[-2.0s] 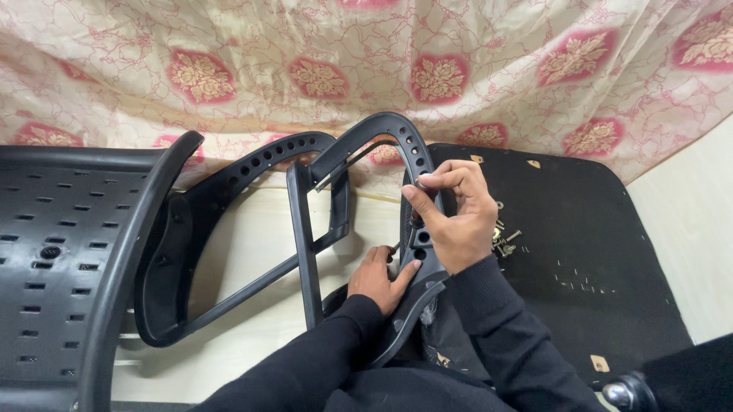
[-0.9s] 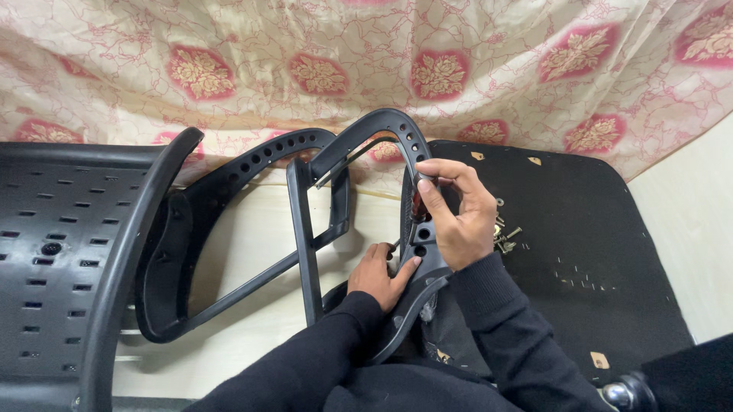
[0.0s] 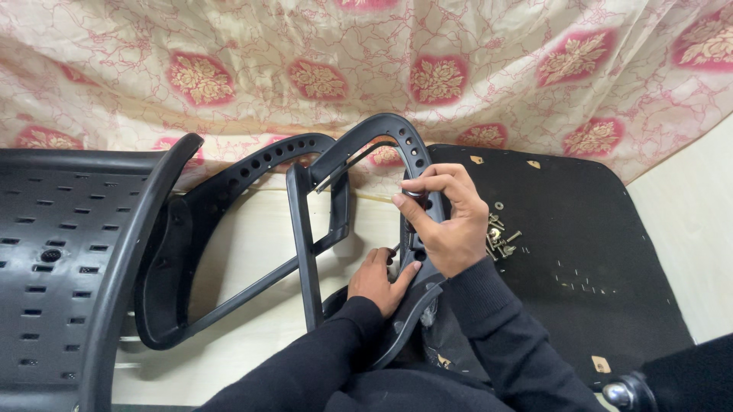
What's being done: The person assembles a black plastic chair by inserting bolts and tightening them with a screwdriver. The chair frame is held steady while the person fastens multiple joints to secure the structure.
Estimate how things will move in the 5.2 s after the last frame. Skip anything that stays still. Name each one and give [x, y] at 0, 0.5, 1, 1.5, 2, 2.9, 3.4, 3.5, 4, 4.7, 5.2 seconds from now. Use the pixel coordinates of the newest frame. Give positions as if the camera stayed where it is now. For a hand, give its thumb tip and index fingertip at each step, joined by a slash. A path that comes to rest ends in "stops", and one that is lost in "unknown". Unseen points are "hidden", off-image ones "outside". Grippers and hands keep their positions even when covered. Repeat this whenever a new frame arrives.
red-handled screwdriver: [411, 217] [411, 217] [415, 215] [418, 212] [417, 213] [437, 213] [433, 213] [432, 214] [423, 216] [421, 218] [431, 213]
right hand: [398, 200]/[407, 187] [401, 199]/[411, 185] [415, 193]/[414, 176] [425, 185]/[418, 175] [416, 190]/[430, 168] [467, 175]/[455, 172] [448, 168]/[437, 183] [449, 172]/[439, 186] [436, 172]/[424, 194] [431, 173]/[433, 180] [455, 159]/[441, 166]

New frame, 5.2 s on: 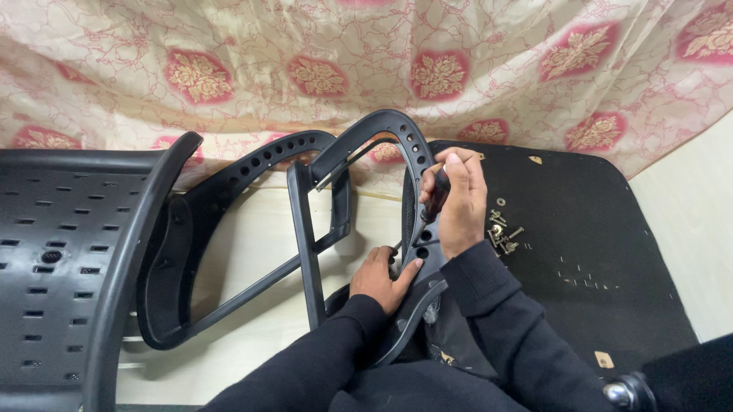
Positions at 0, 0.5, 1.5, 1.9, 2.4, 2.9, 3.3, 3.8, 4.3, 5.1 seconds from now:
red-handled screwdriver: [431, 209] [436, 206] [421, 197] [414, 198] [425, 193] [425, 207] [423, 210] [417, 217] [423, 214] [423, 209]
left hand: [421, 262]/[392, 255] [420, 263]/[392, 256] [420, 262]/[392, 254] [419, 264]/[392, 255] [422, 263]/[399, 243] [424, 260]/[400, 240] [425, 263]/[401, 248] [421, 263]/[406, 245] [413, 242]/[418, 214] [425, 239]/[418, 229]
right hand: [455, 155]/[441, 162] [406, 176]/[435, 181] [406, 188]/[415, 173] [405, 188]/[417, 173] [430, 181]/[442, 146] [443, 180]/[438, 168] [427, 190]/[429, 174] [414, 196]/[423, 181] [449, 186]/[427, 179] [430, 184]/[420, 161]

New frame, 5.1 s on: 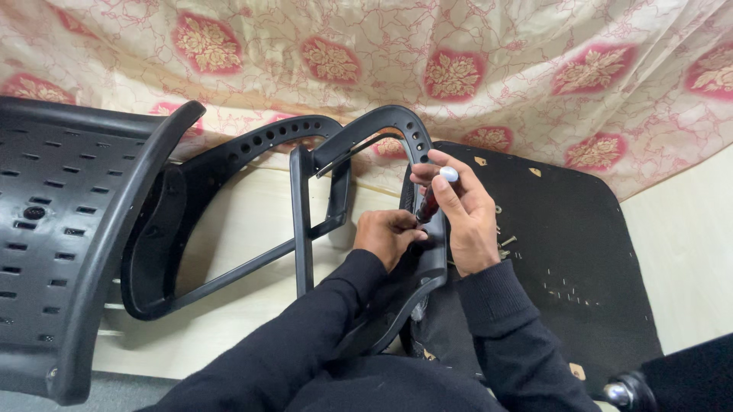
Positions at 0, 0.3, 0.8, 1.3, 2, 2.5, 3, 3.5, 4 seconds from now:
red-handled screwdriver: [429, 204] [432, 210] [438, 212] [429, 204] [428, 204] [420, 202] [415, 200] [409, 207] [426, 203]
black plastic armrest frame with holes: [434, 237] [435, 242] [435, 244] [430, 243] [428, 243] [428, 240] [421, 229] [421, 242] [428, 237]
left hand: [423, 234]/[417, 224] [428, 236]/[419, 217] [428, 241]/[420, 221] [426, 238]/[412, 217] [419, 234]/[419, 217] [418, 232]/[418, 214] [417, 239]/[395, 223] [425, 238]/[409, 219] [417, 234]/[413, 220]
right hand: [440, 178]/[431, 155] [441, 173]/[425, 164] [449, 171]/[429, 162] [439, 171]/[416, 172] [453, 162]/[429, 181] [434, 167]/[412, 173] [427, 174]/[414, 159] [408, 188]/[409, 170] [435, 174]/[428, 157]

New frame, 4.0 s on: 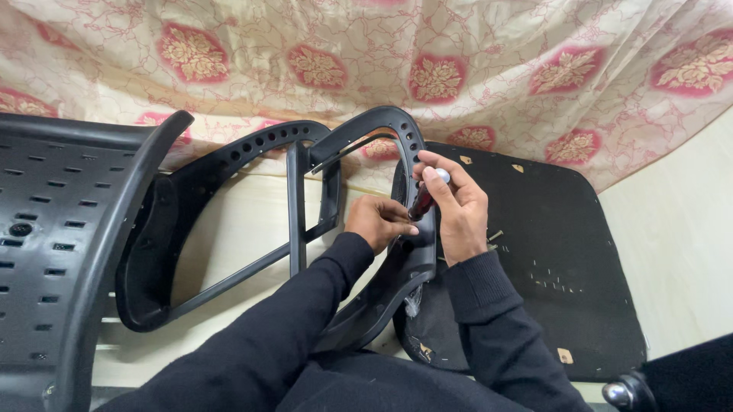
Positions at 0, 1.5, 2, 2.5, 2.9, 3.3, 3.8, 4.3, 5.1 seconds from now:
red-handled screwdriver: [423, 201] [417, 203] [415, 199] [415, 199] [415, 197] [412, 197] [458, 169] [416, 225] [399, 239]
black plastic armrest frame with holes: [423, 235] [421, 236] [421, 236] [420, 240] [422, 235] [418, 241] [402, 240] [394, 241] [389, 247]
left hand: [412, 232]/[407, 218] [409, 227]/[410, 202] [414, 231]/[410, 194] [420, 237]/[405, 205] [415, 227]/[417, 191] [423, 236]/[404, 203] [381, 249]/[378, 259] [373, 248]/[381, 255] [375, 248]/[384, 248]
right hand: [430, 172]/[422, 156] [412, 172]/[409, 158] [412, 169]/[410, 155] [411, 169]/[410, 154] [412, 168]/[412, 150] [408, 172]/[410, 152] [433, 163]/[441, 147] [396, 240]/[399, 224] [383, 247]/[385, 233]

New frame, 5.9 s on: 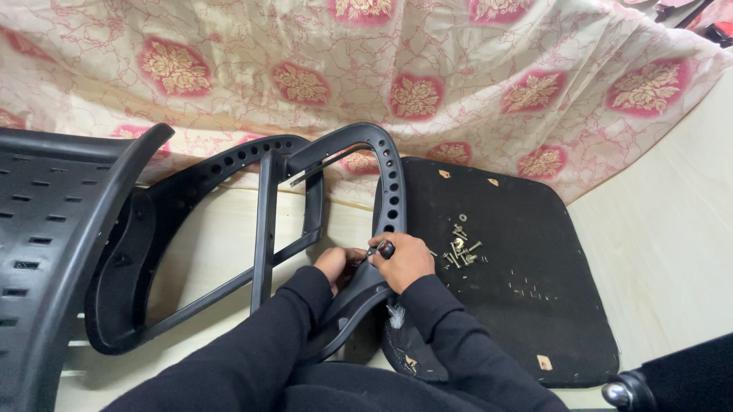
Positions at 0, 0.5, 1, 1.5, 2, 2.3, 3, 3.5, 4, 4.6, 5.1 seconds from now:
red-handled screwdriver: [387, 250] [380, 247] [368, 240] [366, 239] [366, 238] [405, 224] [480, 274] [472, 265] [407, 218] [373, 247] [368, 246]
black plastic armrest frame with holes: [374, 263] [371, 263] [371, 265] [370, 266] [370, 267] [383, 250] [383, 248] [384, 245] [387, 239] [378, 237] [382, 230]
left hand: [358, 255]/[370, 254] [361, 255]/[371, 254] [355, 258]/[370, 256] [357, 257]/[370, 256] [356, 259]/[370, 258] [358, 261]/[368, 261] [345, 289]/[344, 295] [360, 270]/[355, 271] [346, 247]/[349, 238] [317, 257]/[321, 251] [338, 295]/[347, 274]
right hand: [370, 256]/[371, 243] [367, 253]/[370, 247] [361, 255]/[377, 245] [356, 255]/[373, 244] [356, 257]/[376, 241] [391, 234]/[404, 236] [461, 275]/[460, 282] [466, 233]/[466, 216] [416, 195]/[432, 175] [369, 233]/[382, 213] [362, 237]/[375, 218]

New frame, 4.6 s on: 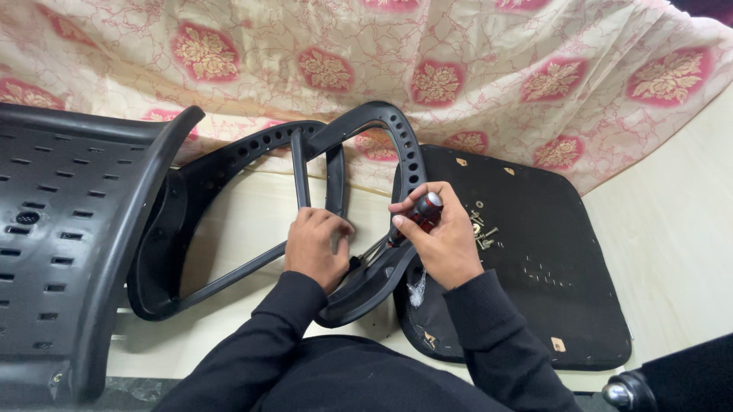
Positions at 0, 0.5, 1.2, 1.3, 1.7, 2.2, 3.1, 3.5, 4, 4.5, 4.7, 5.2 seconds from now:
red-handled screwdriver: [401, 232] [397, 231] [388, 246] [387, 248] [395, 247] [389, 254] [378, 259] [384, 259] [383, 259] [390, 249] stops
black plastic armrest frame with holes: [403, 223] [403, 217] [408, 211] [410, 209] [407, 218] [406, 222] [406, 223] [408, 219] [405, 220] [408, 214] [407, 216] [405, 222]
left hand: [342, 240]/[347, 235] [359, 278]/[367, 259] [356, 274]/[361, 267] [358, 274]/[361, 268] [358, 277]/[363, 273] [358, 283]/[362, 279] [361, 282]/[361, 276] [360, 283]/[360, 277] [362, 283]/[361, 276] stops
right hand: [397, 218]/[411, 199] [391, 221]/[405, 203] [393, 220]/[393, 225] [392, 226]/[394, 229] [387, 248]/[390, 253] [377, 255]/[385, 251] [376, 262]/[383, 243] [384, 263]/[390, 236] [394, 266]/[380, 248] [371, 255]/[384, 233] [375, 263]/[387, 232] [386, 263]/[388, 235]

